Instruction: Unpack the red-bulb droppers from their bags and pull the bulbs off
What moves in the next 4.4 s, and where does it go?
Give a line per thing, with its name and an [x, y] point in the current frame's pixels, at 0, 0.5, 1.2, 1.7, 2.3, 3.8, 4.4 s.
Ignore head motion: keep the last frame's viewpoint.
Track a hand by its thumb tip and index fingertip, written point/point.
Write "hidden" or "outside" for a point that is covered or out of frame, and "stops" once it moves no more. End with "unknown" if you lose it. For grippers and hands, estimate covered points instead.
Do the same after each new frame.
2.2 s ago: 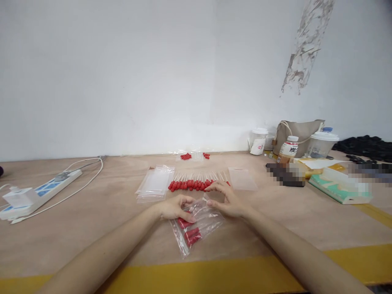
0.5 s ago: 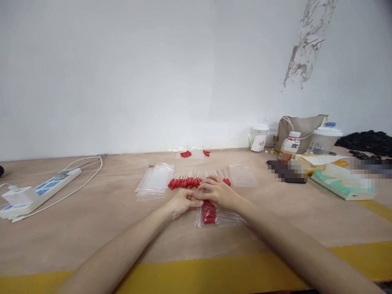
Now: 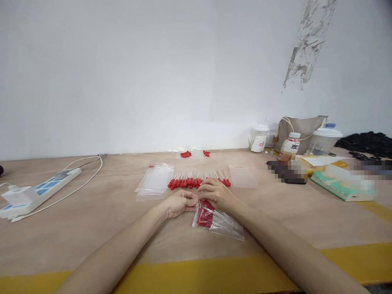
clear zip bag: [219, 220] [212, 224] [212, 215] [210, 213] [206, 210] [207, 204] [204, 202]
bunch of red-bulb droppers: [212, 212] [210, 213] [209, 209] [207, 208] [205, 206] [201, 201] [191, 197]
small bunch of red-bulb droppers: [211, 222] [206, 225] [206, 218] [206, 219] [205, 214] [203, 209] [203, 207]
left hand: [202, 202]/[197, 202] [206, 200]/[196, 204] [198, 198]/[197, 199] [197, 213]/[201, 207] [194, 213]/[194, 201] [197, 212]/[198, 204] [188, 198]/[187, 194]
right hand: [203, 195]/[198, 201] [204, 196]/[198, 202] [205, 197]/[208, 198] [225, 234]/[209, 202] [217, 227]/[207, 200] [213, 215]/[210, 204] [216, 211]/[218, 208]

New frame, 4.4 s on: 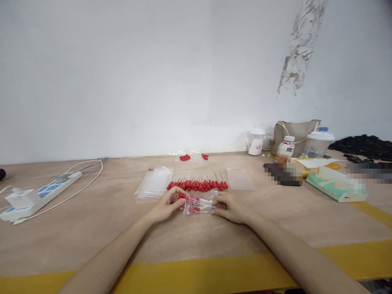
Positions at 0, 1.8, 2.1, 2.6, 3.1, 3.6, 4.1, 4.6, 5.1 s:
small bunch of red-bulb droppers: [200, 209] [199, 206] [198, 208] [193, 209] [159, 183] [194, 181] [192, 182] hidden hidden
red-bulb dropper: hidden hidden hidden hidden [198, 202] [198, 202] [198, 203] [198, 202] [185, 201]
left hand: [186, 199]/[185, 196] [182, 201]/[182, 204] [192, 210]/[193, 203] [192, 213]/[189, 208] [154, 182]/[151, 178] [197, 183]/[202, 184] [196, 186]/[198, 183] [189, 204]/[191, 202] [180, 201]/[178, 200]

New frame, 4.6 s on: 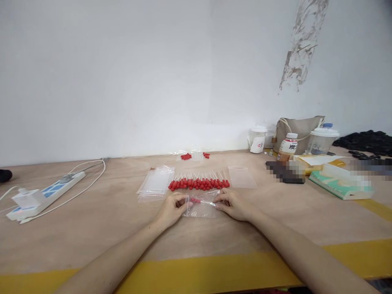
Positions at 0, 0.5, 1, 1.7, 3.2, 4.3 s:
clear zip bag: [202, 205] [201, 204] [201, 207] [202, 207] [238, 176] [240, 176]
red-bulb dropper: [199, 201] [187, 199] [185, 177] hidden hidden hidden
left hand: [191, 203]/[193, 201] [182, 199]/[180, 198] [186, 179]/[189, 181] [193, 220]/[203, 205] [165, 193]/[163, 180] [192, 182]/[192, 174]
right hand: [217, 207]/[213, 204] [217, 207]/[213, 205] [217, 208]/[214, 205] [214, 213]/[208, 205] [234, 176]/[236, 172] [204, 190]/[202, 177]

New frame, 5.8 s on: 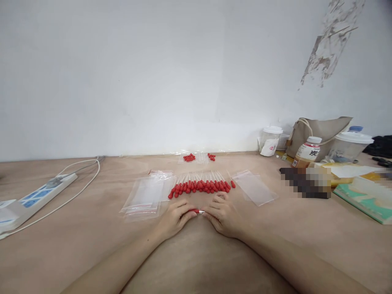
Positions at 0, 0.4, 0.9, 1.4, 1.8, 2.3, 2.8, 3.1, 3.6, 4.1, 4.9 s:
clear dropper tube: [205, 212] [207, 216] [215, 205] [210, 200] [206, 210] stops
red rubber bulb: [195, 212] [197, 216] [190, 211] [177, 208] [177, 210] [176, 209] stops
clear dropper tube: hidden hidden hidden hidden hidden hidden [199, 181] [208, 192] [210, 214] [207, 223] [214, 205]
red rubber bulb: hidden hidden hidden hidden hidden hidden [197, 185] [192, 197] [197, 213] [196, 224] [176, 205]
left hand: [195, 213]/[199, 209] [195, 212]/[194, 217] [187, 208]/[189, 210] [178, 206]/[180, 205] [182, 209]/[183, 207] [184, 196]/[183, 194] [202, 184]/[197, 184] [189, 200]/[190, 198] [198, 220]/[200, 212] [195, 225]/[193, 227] [172, 204]/[171, 204]
right hand: [206, 212]/[201, 212] [207, 215]/[205, 217] [219, 207]/[214, 208] [214, 204]/[206, 204] [203, 212]/[203, 214] [214, 209]/[207, 197] [226, 204]/[218, 198] [221, 204]/[219, 189] [212, 215]/[207, 214] [212, 223]/[211, 226] [219, 207]/[214, 205]

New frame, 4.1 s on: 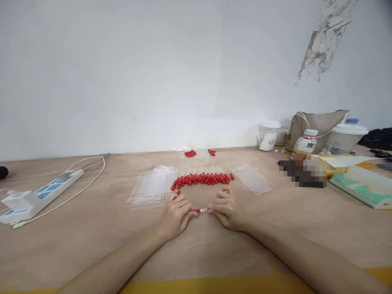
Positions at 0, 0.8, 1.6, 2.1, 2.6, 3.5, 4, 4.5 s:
clear dropper tube: [207, 210] [213, 194] [211, 196] [209, 195] [208, 194] hidden hidden hidden
red rubber bulb: [197, 211] [178, 195] [179, 193] hidden hidden hidden hidden hidden
clear dropper tube: hidden hidden hidden hidden [202, 171] [212, 206] [211, 210] [221, 197]
red rubber bulb: hidden hidden hidden hidden [202, 177] [200, 206] [202, 210] [183, 197]
left hand: [195, 212]/[194, 214] [174, 194]/[173, 194] [178, 194]/[178, 189] [195, 183]/[195, 182] [205, 178]/[205, 176] [196, 215]/[202, 201] [199, 210]/[199, 212] [183, 203]/[187, 203]
right hand: [211, 209]/[210, 212] [219, 196]/[213, 195] [208, 200]/[207, 192] [208, 200]/[206, 193] [207, 200]/[206, 191] [215, 205]/[209, 204] [215, 207]/[212, 209] [225, 199]/[221, 201]

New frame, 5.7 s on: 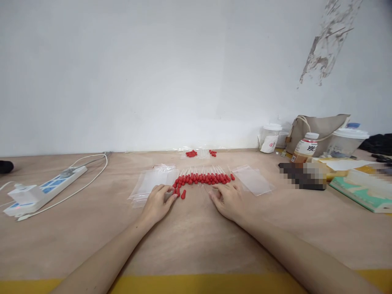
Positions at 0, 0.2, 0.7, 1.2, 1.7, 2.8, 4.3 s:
clear dropper tube: hidden hidden hidden hidden [182, 174] [206, 204] [216, 191]
red rubber bulb: hidden hidden hidden hidden [178, 182] [196, 204] [167, 190]
left hand: [176, 194]/[176, 192] [188, 201]/[187, 196] [198, 209]/[198, 192] [195, 177]/[188, 178] [185, 180]/[182, 183] [199, 208]/[200, 201] [172, 189]/[172, 183]
right hand: [211, 194]/[212, 190] [211, 201]/[213, 194] [204, 206]/[201, 196] [221, 194]/[218, 191] [214, 197]/[211, 196] [209, 204]/[205, 204] [219, 193]/[212, 189]

